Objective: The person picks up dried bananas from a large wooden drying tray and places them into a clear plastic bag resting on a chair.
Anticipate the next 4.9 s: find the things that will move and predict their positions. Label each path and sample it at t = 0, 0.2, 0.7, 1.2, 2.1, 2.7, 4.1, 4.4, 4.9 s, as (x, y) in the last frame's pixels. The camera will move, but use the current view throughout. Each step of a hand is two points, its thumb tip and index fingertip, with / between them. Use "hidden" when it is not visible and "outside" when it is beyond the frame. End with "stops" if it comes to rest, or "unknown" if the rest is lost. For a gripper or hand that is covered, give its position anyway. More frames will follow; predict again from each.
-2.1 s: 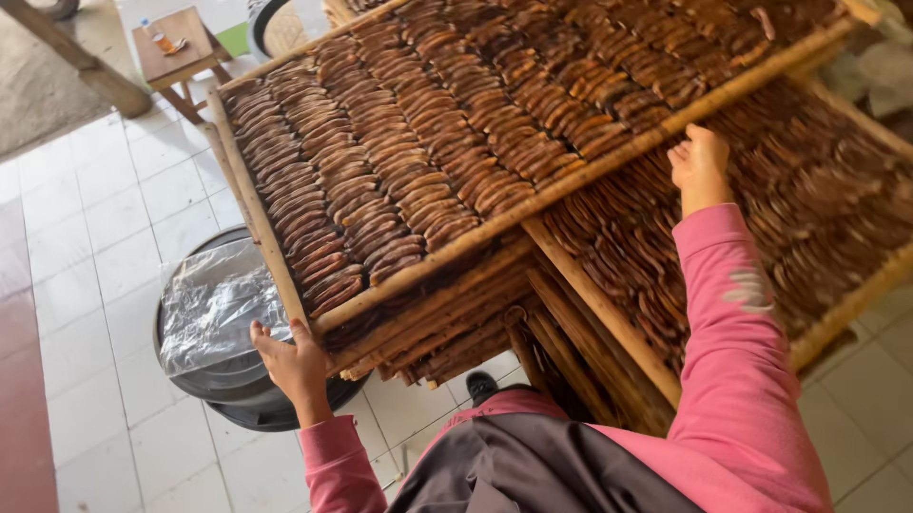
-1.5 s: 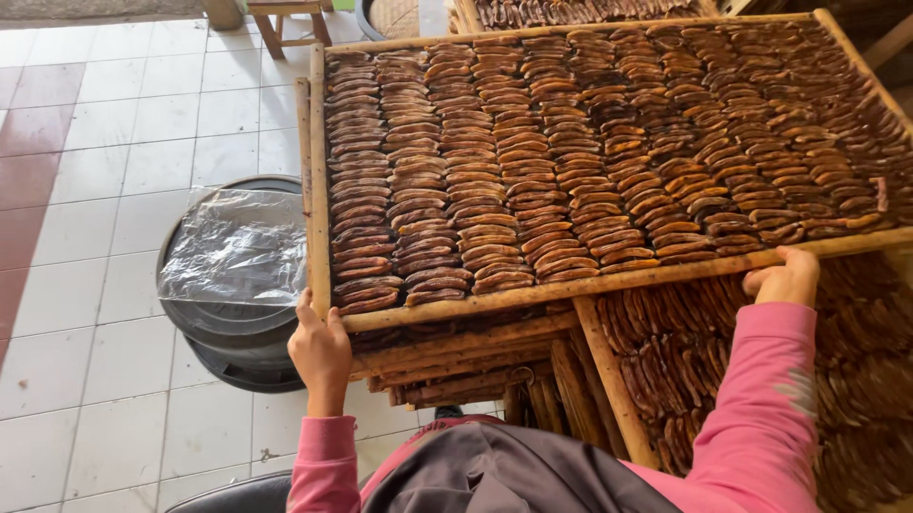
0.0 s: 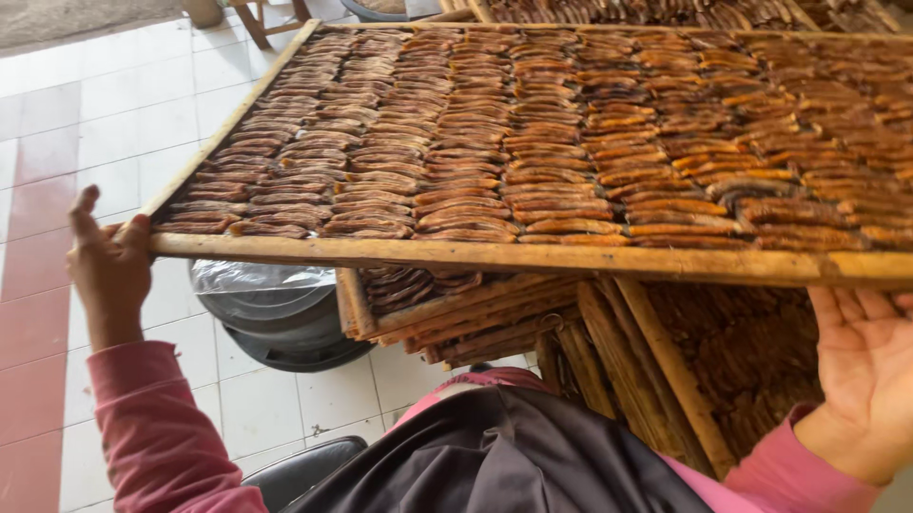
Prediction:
large wooden tray of dried bananas: (556, 143) (556, 168) (550, 200) (497, 178) (488, 64) stops
left hand: (140, 224)/(95, 196) (168, 234)/(123, 208) (253, 318)/(225, 297) (273, 312)/(245, 290) (351, 179)/(360, 168) (318, 151)/(339, 133) (307, 161)/(331, 121) (309, 161)/(335, 121) (310, 172)/(331, 125)
right hand: outside/(899, 301) (881, 346)/(858, 347) (801, 342)/(787, 336) (688, 263)/(695, 250) (392, 49)/(384, 37) (391, 69)/(385, 57) (367, 77)/(362, 66) (340, 101)/(329, 98) (384, 101)/(372, 90)

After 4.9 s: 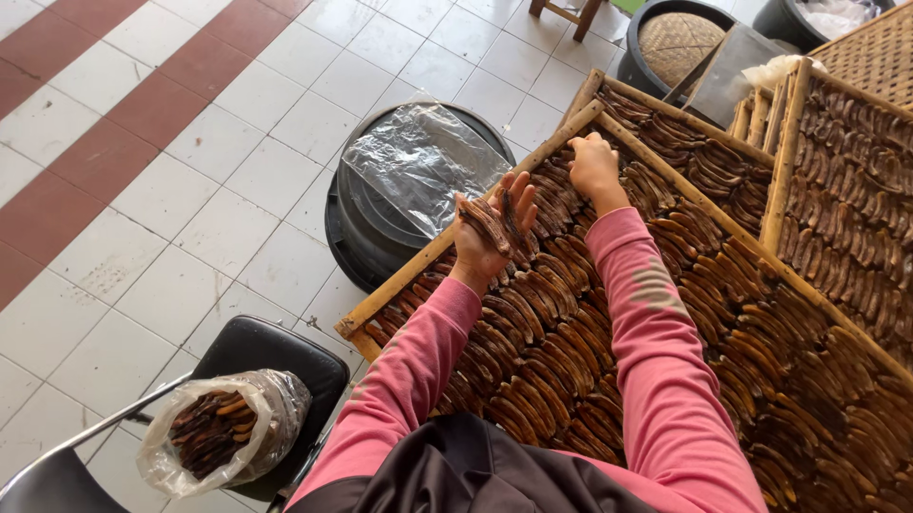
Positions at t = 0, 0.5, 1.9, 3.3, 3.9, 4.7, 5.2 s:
handful of dried bananas: (489, 225) (481, 221) (483, 214) (397, 270) (247, 463) (239, 475) (239, 468)
left hand: (453, 192)/(509, 174) (440, 194)/(495, 171) (441, 194)/(500, 168) (337, 241)/(398, 227) (194, 479)/(219, 427) (192, 484)/(221, 436) (194, 473)/(226, 427)
right hand: (572, 162)/(571, 142) (566, 167)/(565, 158) (556, 159)/(545, 152) (396, 244)/(388, 223) (284, 330)/(285, 335) (300, 347)/(297, 342) (304, 349)/(297, 346)

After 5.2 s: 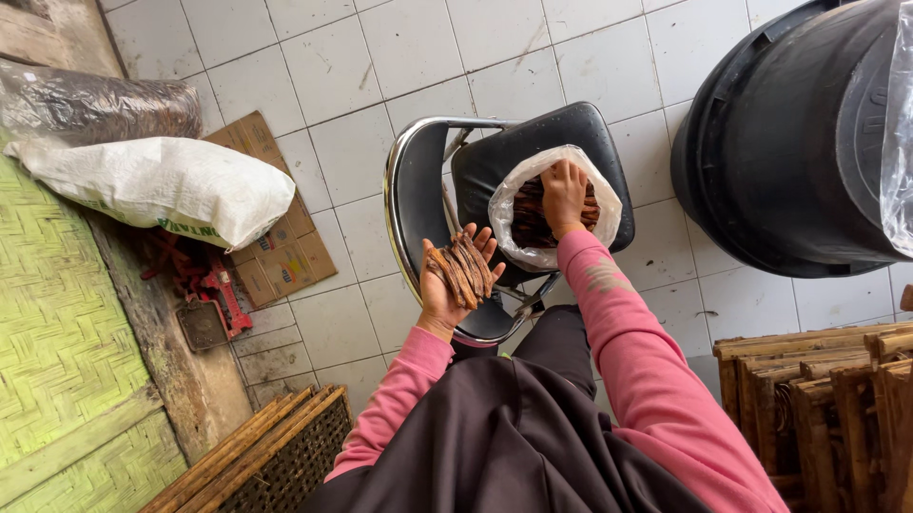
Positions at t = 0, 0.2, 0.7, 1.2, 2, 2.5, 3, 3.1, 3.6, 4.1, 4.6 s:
handful of dried bananas: (462, 271) (474, 263) (485, 248) (495, 243) (493, 246) (496, 243) (468, 236) (467, 239) (471, 242) (470, 240) (473, 248)
left hand: (425, 239)/(472, 225) (436, 231)/(485, 218) (449, 212)/(498, 199) (455, 212)/(506, 198) (449, 218)/(504, 195) (451, 220)/(502, 195) (424, 219)/(462, 193) (426, 220)/(464, 195) (426, 217)/(469, 193) (426, 217)/(469, 194) (431, 223)/(473, 202)
right hand: (549, 178)/(546, 169) (545, 178)/(540, 163) (575, 180)/(584, 178) (570, 195)/(598, 157) (514, 244)/(518, 227) (511, 245)/(515, 229) (549, 188)/(549, 182) (542, 187)/(545, 180) (557, 182)/(564, 172) (586, 174)/(587, 167) (562, 177)/(561, 167)

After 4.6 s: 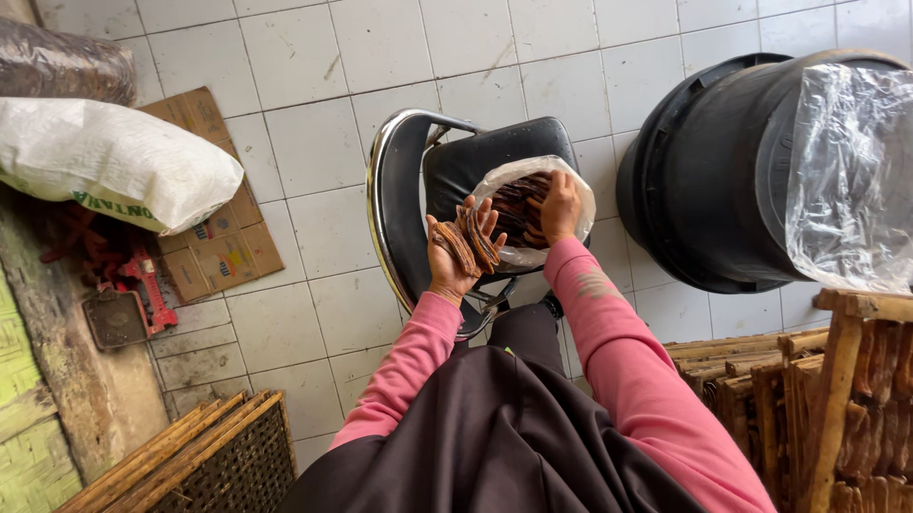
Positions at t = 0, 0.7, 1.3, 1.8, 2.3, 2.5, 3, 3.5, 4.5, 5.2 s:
handful of dried bananas: (466, 242) (466, 241) (484, 228) (483, 245) (483, 247) (480, 246) stops
left hand: (427, 214)/(471, 196) (428, 213)/(473, 196) (446, 200)/(498, 185) (453, 213)/(505, 205) (449, 213)/(498, 205) (448, 214)/(496, 205) (446, 216)/(492, 206) stops
right hand: (550, 186)/(550, 176) (552, 189)/(558, 170) (521, 211)/(522, 204) (492, 256)/(497, 241) (541, 208)/(542, 198) (543, 203)/(549, 190) (551, 202)/(552, 186) (555, 238)/(555, 186) (505, 244)/(513, 237) (525, 205)/(532, 195)

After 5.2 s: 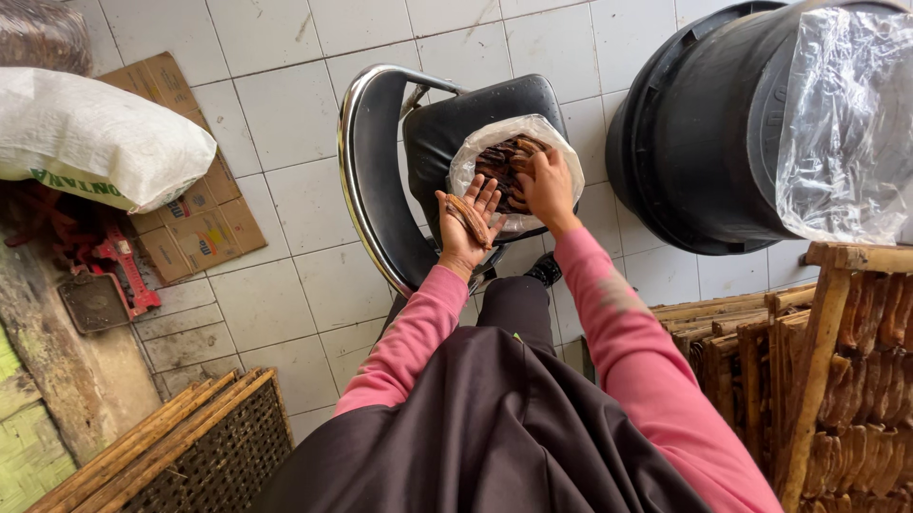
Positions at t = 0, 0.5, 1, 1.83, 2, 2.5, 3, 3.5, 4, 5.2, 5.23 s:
handful of dried bananas: (468, 219) (486, 218) (489, 203) (484, 202) (495, 188) hidden hidden hidden hidden hidden hidden
left hand: (436, 191)/(482, 176) (477, 195)/(484, 201) (490, 205)/(487, 190) (492, 214)/(486, 189) (501, 208)/(494, 178) (501, 180)/(495, 174) (499, 183)/(492, 164) (879, 272)/(903, 247) outside outside outside
right hand: (520, 174)/(528, 163) (506, 208)/(508, 187) (520, 179)/(530, 162) (534, 183)/(532, 178) (539, 177)/(544, 166) (588, 266)/(594, 257) (668, 334)/(683, 325) outside outside outside outside

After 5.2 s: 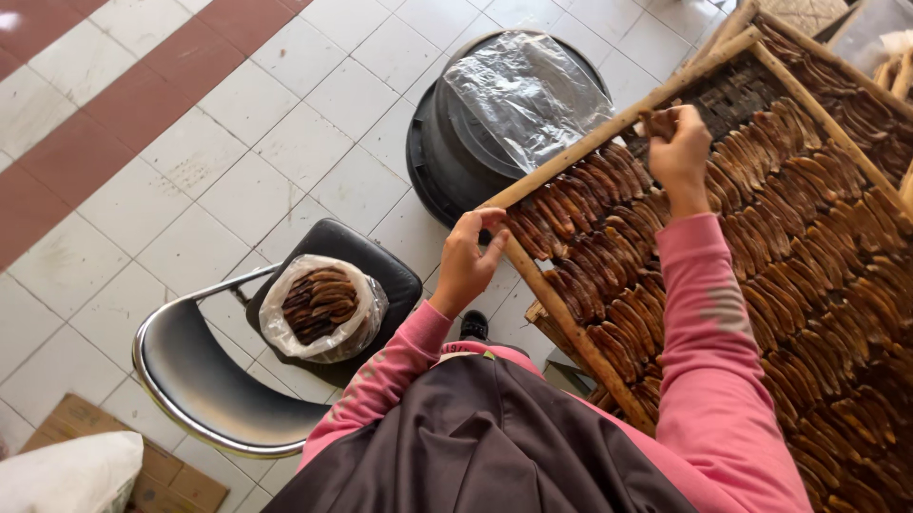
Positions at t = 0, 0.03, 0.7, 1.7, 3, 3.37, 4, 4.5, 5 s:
handful of dried bananas: (658, 124) (653, 118) (376, 268) (277, 356) (336, 348) (367, 382) (321, 351) (304, 355) (308, 357)
left hand: (504, 232)/(499, 213) (505, 230)/(496, 209) (381, 257)/(388, 250) (290, 343)/(287, 343) (341, 365)/(336, 352) (353, 399)/(363, 384) (332, 355)/(331, 343) (316, 345)/(317, 346) (329, 355)/(318, 355)
right hand: (651, 126)/(661, 114) (642, 130)/(651, 115) (394, 269)/(379, 239) (367, 330)/(368, 316) (346, 322)/(343, 317) (362, 343)/(362, 337) (336, 320)/(339, 318) (349, 335)/(349, 326) (361, 350)/(355, 347)

